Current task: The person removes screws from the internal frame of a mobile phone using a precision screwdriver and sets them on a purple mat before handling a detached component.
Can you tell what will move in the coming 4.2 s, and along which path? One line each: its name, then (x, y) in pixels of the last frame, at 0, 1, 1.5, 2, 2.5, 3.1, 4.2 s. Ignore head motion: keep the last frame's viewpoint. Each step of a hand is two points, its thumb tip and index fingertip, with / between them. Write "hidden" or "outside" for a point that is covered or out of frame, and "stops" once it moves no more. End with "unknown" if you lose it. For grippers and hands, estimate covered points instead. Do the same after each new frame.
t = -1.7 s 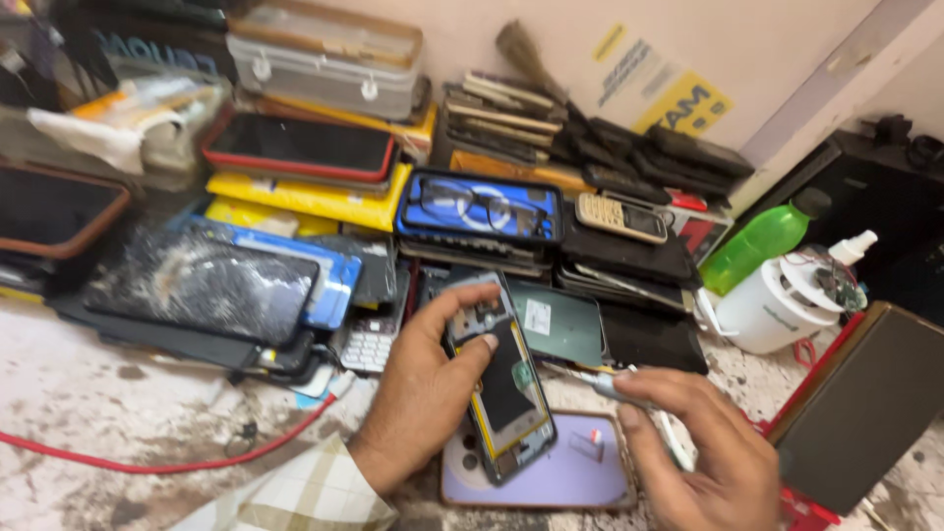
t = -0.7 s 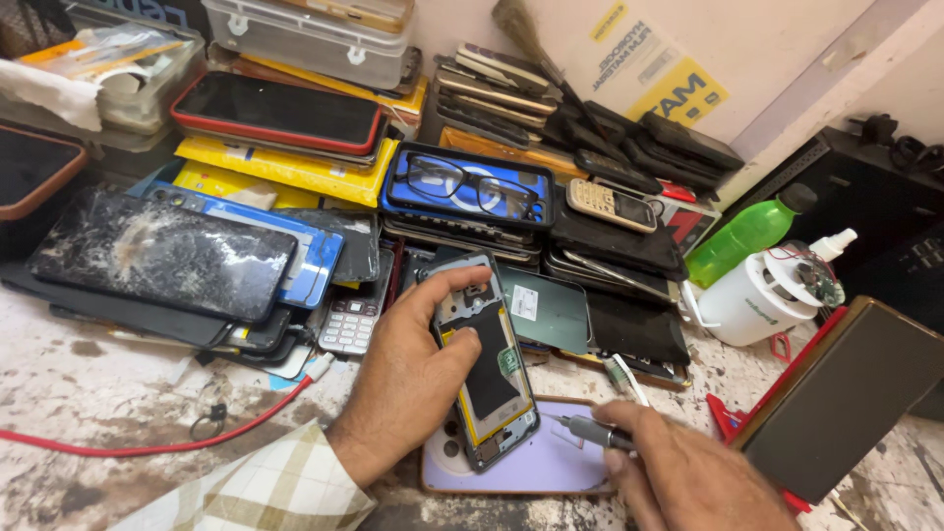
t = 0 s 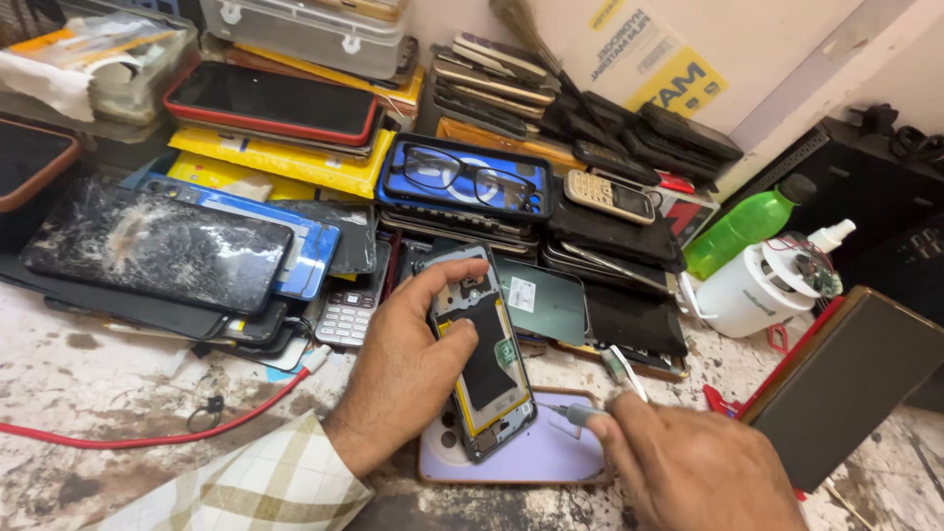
grey precision screwdriver: (593, 419) (589, 414) (589, 421) (586, 423) (630, 452) (599, 454) (575, 333)
left hand: (463, 333)/(478, 274) (459, 330)/(475, 267) (461, 334)/(452, 234) (461, 337)/(441, 232) (468, 336)/(437, 225) (469, 326)/(467, 247) (488, 311)/(495, 309)
right hand: (603, 439)/(610, 415) (597, 431)/(608, 414) (583, 430)/(592, 408) (582, 441)/(581, 410) (617, 445)/(628, 424) (590, 459)/(593, 439) (565, 347)/(574, 315)

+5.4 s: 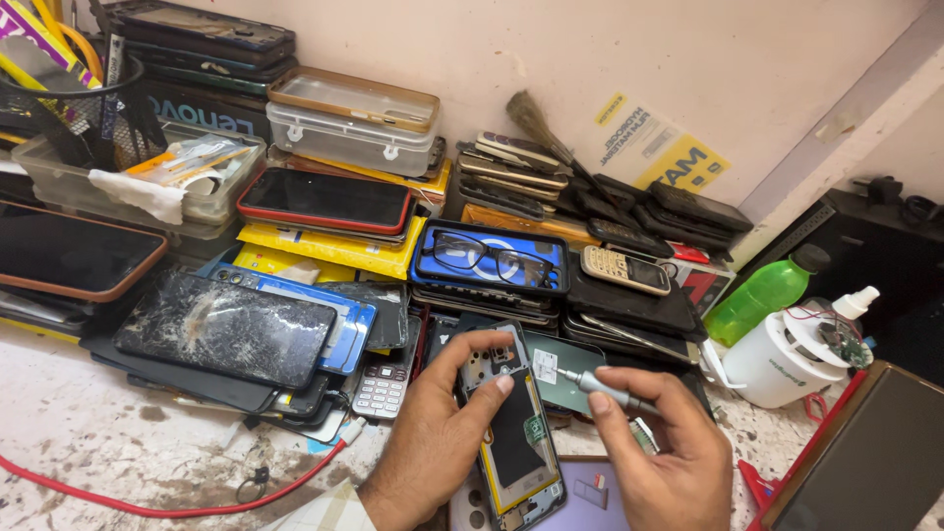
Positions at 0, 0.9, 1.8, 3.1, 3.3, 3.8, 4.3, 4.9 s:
grey precision screwdriver: (614, 394) (588, 357) (569, 329) (559, 331) (564, 329) (572, 339) stops
left hand: (508, 385)/(512, 343) (494, 396)/(499, 306) (496, 399)/(498, 310) (492, 396)/(494, 320) (493, 398)/(494, 320) (496, 404)/(499, 325) stops
right hand: (597, 401)/(601, 374) (576, 366)/(582, 343) (572, 337)/(597, 327) (553, 336)/(569, 315) (554, 334)/(575, 316) (561, 350)/(587, 335) (558, 341)/(585, 334) (557, 342)/(584, 333)

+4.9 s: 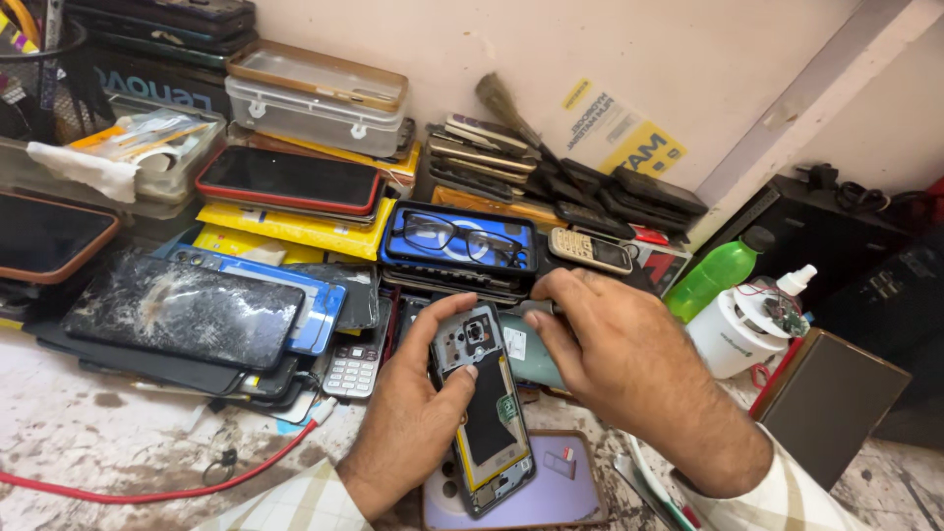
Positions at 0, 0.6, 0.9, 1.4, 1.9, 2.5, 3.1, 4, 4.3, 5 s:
opened smartphone with exposed internal frame: (482, 409) (479, 409) (478, 405) (473, 400) (428, 354) (418, 323) (420, 331) (439, 354) (508, 450) (511, 484)
grey precision screwdriver: (543, 308) (553, 318) (578, 309) (627, 374) (642, 447) hidden hidden (644, 489) stops
left hand: (468, 373)/(470, 301) (470, 372)/(469, 298) (465, 373)/(468, 298) (459, 361)/(456, 290) (403, 330)/(374, 265) (389, 303)/(354, 236) (392, 310)/(357, 245) (414, 322)/(394, 251) (499, 418)/(468, 302) outside/(506, 464)
right hand: (525, 314)/(550, 305) (540, 332)/(545, 305) (564, 327)/(569, 299) (609, 386)/(613, 357) (626, 451)/(628, 436) (591, 457)/(549, 423) (588, 448)/(542, 409) (608, 464)/(596, 425) (567, 492)/(553, 466) (543, 516)/(554, 523)

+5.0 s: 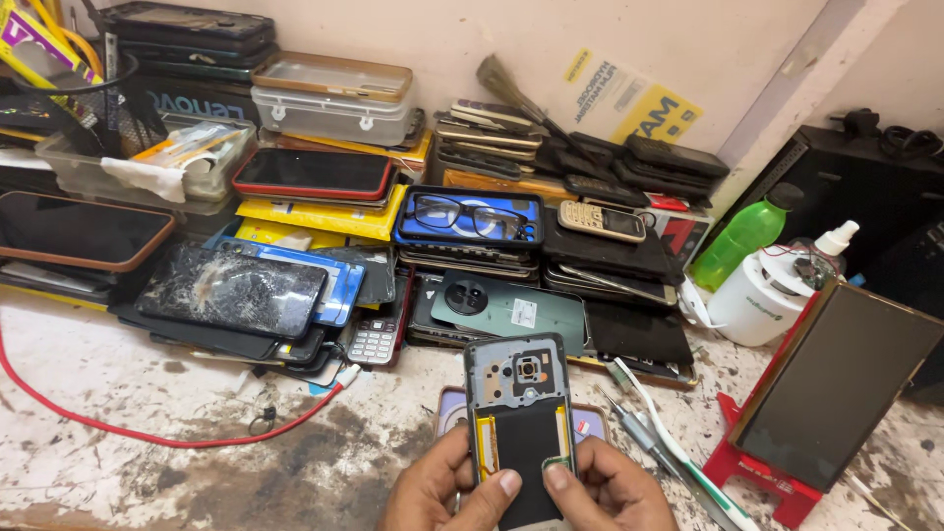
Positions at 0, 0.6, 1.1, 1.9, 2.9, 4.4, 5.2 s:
opened smartphone with exposed internal frame: (522, 440) (524, 445) (527, 455) (484, 437) (427, 422) (415, 428) (427, 433)
green phone back cover with white sticker: (509, 311) (509, 311) (509, 311) (509, 311) (534, 261) (524, 413) (489, 438)
left hand: (508, 477)/(513, 418) (505, 482)/(510, 420) (509, 491)/(516, 436) (467, 462)/(473, 401) (429, 442)/(431, 381) (374, 408)/(435, 372) (397, 422)/(430, 379)
right hand: (558, 472)/(569, 479) (563, 445)/(556, 430) (558, 418)/(557, 422) (578, 452)/(571, 433) (626, 323)/(612, 300) (554, 455)/(569, 397) (504, 463)/(515, 426)

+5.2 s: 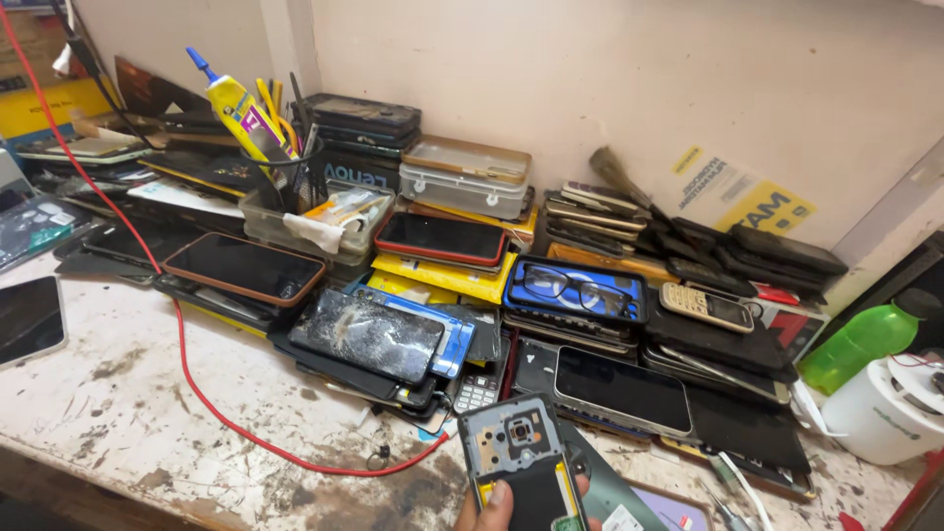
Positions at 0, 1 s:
green phone back cover with white sticker: (612, 499) (576, 497)
left hand: (499, 469)/(528, 432) (470, 503)/(475, 465)
right hand: outside/(610, 497) outside

